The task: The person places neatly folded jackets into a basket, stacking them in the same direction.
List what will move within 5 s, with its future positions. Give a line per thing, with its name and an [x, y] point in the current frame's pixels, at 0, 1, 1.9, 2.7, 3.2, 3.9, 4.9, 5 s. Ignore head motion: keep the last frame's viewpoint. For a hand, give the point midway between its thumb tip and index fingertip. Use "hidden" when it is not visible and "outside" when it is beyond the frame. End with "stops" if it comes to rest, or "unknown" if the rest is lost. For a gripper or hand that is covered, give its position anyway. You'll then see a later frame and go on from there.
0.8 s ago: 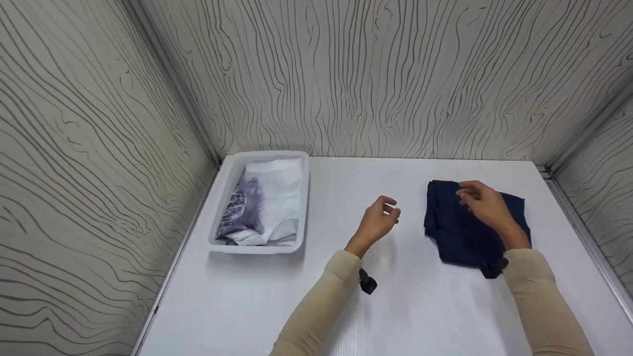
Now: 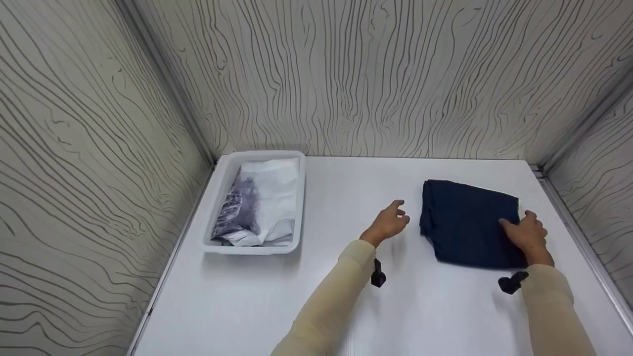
folded navy blue jacket: [471, 224] [448, 227] [412, 234] [403, 235] [405, 233] [401, 230] [388, 211] [386, 209]
left hand: [413, 217] [397, 219] [387, 219] [381, 214] [386, 218] [384, 223] unknown
right hand: [521, 223] [490, 233] [448, 231] [433, 222] [432, 224] [426, 222] [414, 207] [413, 206]

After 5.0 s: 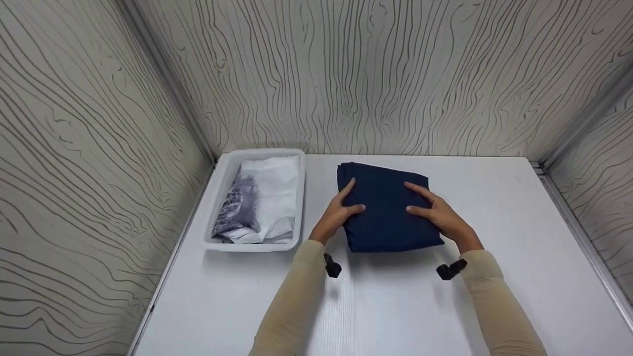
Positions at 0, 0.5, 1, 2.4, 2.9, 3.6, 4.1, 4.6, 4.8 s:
folded navy blue jacket: [386, 207] [375, 200] [363, 198] [325, 190] [308, 189] [286, 191] [266, 185] [256, 191] [258, 191]
left hand: [367, 199] [357, 193] [342, 192] [303, 189] [287, 192] [267, 200] [256, 204] [255, 212] [258, 215]
right hand: [413, 204] [405, 197] [391, 193] [353, 176] [334, 173] [313, 175] [293, 168] [288, 185] [295, 193]

